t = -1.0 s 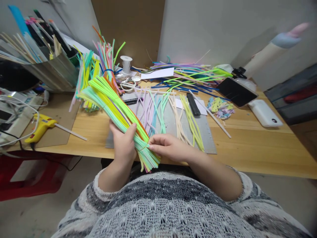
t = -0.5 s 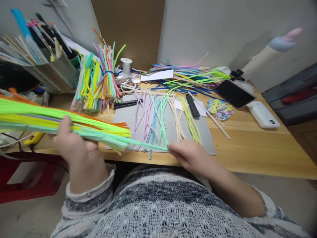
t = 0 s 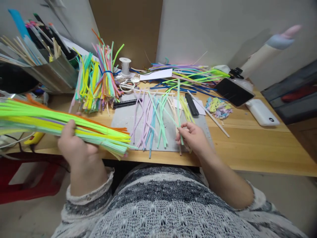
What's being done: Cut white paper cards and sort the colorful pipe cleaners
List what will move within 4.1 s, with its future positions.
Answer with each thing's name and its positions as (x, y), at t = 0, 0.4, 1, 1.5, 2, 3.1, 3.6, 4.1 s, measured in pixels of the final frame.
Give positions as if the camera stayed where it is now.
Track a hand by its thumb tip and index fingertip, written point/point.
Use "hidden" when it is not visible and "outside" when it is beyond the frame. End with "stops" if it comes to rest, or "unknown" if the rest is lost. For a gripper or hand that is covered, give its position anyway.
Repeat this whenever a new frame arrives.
bundle of neon green, yellow and pink pipe cleaners: (97, 124) (87, 126) (102, 128) (108, 130) (112, 124) (141, 118) (118, 95) (97, 72)
single mint green pipe cleaner: (179, 116) (169, 117) (160, 123) hidden hidden hidden hidden hidden
right hand: (177, 128)/(179, 130) (170, 129)/(170, 119) (165, 129)/(164, 124) (158, 117)/(153, 113) (156, 112)/(155, 109) (146, 134)/(141, 123) (185, 136)/(175, 123) (200, 117)/(196, 114)

